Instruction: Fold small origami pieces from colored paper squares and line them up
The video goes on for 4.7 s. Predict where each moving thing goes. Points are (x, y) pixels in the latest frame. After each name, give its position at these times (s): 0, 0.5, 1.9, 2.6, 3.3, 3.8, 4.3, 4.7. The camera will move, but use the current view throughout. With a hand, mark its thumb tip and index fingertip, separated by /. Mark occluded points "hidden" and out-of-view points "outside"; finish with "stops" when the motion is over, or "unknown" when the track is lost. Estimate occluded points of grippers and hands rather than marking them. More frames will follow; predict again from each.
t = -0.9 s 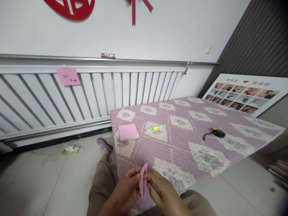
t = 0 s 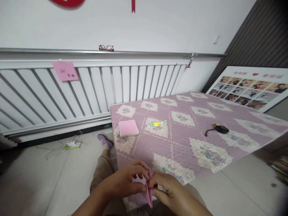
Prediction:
pink folded origami paper: (149, 188) (152, 192) (151, 184) (150, 175) (150, 175) (150, 172) (150, 173) (150, 178)
left hand: (149, 189)/(152, 185) (152, 193)/(149, 192) (148, 185)/(144, 183) (147, 181)/(143, 178) (150, 178)/(143, 176) (151, 177)/(144, 176) (148, 175)/(148, 173) (146, 174)/(145, 173)
right hand: (150, 190)/(149, 193) (155, 190)/(157, 195) (154, 198)/(153, 193) (153, 188)/(144, 179) (155, 186)/(147, 183) (153, 182)/(151, 183) (156, 184)/(150, 185) (151, 188)/(149, 186)

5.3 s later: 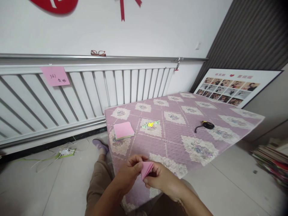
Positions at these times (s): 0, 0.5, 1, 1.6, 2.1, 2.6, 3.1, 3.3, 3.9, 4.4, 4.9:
pink folded origami paper: (146, 169) (146, 171) (144, 176) (142, 170) (142, 168) (142, 166) (145, 170) (145, 170) (144, 168) (144, 165) (141, 168)
left hand: (142, 165)/(141, 165) (143, 172)/(140, 169) (144, 180)/(141, 176) (140, 174)/(135, 175) (141, 170)/(139, 157) (147, 172)/(148, 172) (143, 177)/(147, 177) (145, 177)/(146, 177) (140, 171)/(139, 179) (140, 167)/(139, 173) (134, 167)/(132, 175)
right hand: (144, 182)/(145, 178) (146, 185)/(147, 181) (146, 187)/(146, 186) (145, 174)/(144, 179) (144, 167)/(151, 170) (147, 164)/(152, 172) (145, 165)/(145, 165) (146, 162)/(149, 168) (148, 160)/(152, 169) (148, 159)/(151, 169) (147, 166)/(150, 176)

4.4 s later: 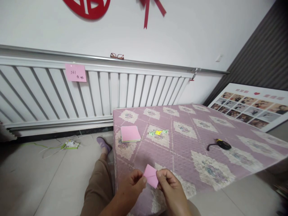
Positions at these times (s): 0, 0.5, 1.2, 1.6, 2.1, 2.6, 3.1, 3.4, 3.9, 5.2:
pink folded origami paper: (151, 176) (147, 179) (148, 184) (144, 178) (147, 178) (145, 175) (145, 180) (146, 178) (147, 179) (145, 182)
left hand: (147, 178)/(144, 184) (140, 175)/(137, 183) (143, 187)/(142, 192) (138, 176)/(136, 181) (143, 189)/(147, 180) (143, 199)/(148, 180) (141, 208)/(144, 183) (142, 200)/(145, 183) (140, 182)/(143, 183) (141, 182)/(143, 177)
right hand: (157, 170)/(158, 182) (154, 178)/(157, 190) (151, 176)/(154, 186) (150, 177)/(152, 185) (152, 177)/(152, 183) (145, 196)/(143, 175) (149, 204)/(147, 180) (152, 185)/(153, 176) (151, 182)/(152, 174) (149, 181)/(148, 179)

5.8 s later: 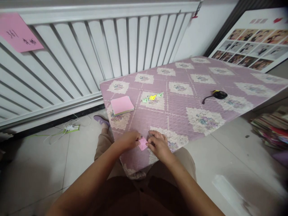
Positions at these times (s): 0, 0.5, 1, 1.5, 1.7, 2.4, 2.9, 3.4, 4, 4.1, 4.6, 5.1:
left hand: (138, 142)/(138, 142) (139, 141)/(138, 143) (137, 143)/(137, 146) (137, 145)/(138, 147) (137, 145)/(139, 146) (138, 143)/(139, 146) (137, 143)/(138, 145) (136, 142)/(136, 144) (139, 150)/(143, 144) (139, 150)/(143, 144) (138, 151)/(142, 145) (139, 156)/(144, 148)
right hand: (148, 143)/(148, 144) (146, 142)/(147, 146) (147, 144)/(146, 148) (148, 146)/(144, 146) (149, 146)/(145, 146) (150, 148)/(144, 143) (150, 152)/(141, 143) (150, 152)/(142, 144) (149, 151)/(142, 144) (149, 151)/(142, 144) (149, 153)/(145, 144) (150, 154)/(144, 145)

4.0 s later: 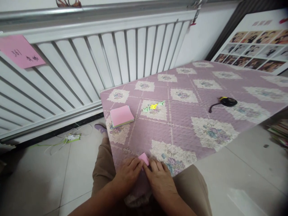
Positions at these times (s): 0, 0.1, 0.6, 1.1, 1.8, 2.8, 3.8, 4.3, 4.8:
left hand: (139, 170)/(143, 163) (138, 170)/(143, 163) (137, 171)/(142, 163) (139, 177)/(145, 167) (137, 176)/(144, 166) (139, 162)/(140, 161) (137, 165)/(138, 167) stops
right hand: (150, 171)/(142, 162) (150, 171)/(142, 162) (150, 173)/(145, 162) (151, 175)/(145, 164) (150, 163)/(149, 154) (149, 162)/(148, 162) (150, 166)/(149, 166) (150, 162)/(150, 165) (149, 162)/(149, 165)

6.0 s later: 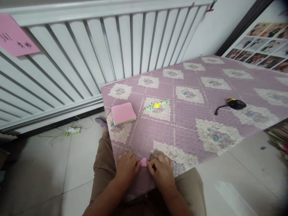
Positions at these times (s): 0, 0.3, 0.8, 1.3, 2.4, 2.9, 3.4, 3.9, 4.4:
left hand: (139, 161)/(136, 164) (139, 162)/(136, 163) (144, 169)/(146, 164) (142, 169)/(145, 165) (137, 171)/(140, 165) (135, 169)/(140, 165) (132, 167)/(139, 163) (139, 162)/(143, 162) (143, 158)/(145, 159)
right hand: (148, 160)/(151, 166) (149, 160)/(151, 166) (149, 161)/(152, 167) (151, 163)/(153, 167) (144, 179)/(141, 165) (150, 180)/(146, 168) (148, 164)/(144, 160) (148, 162)/(145, 163) (146, 161)/(148, 165)

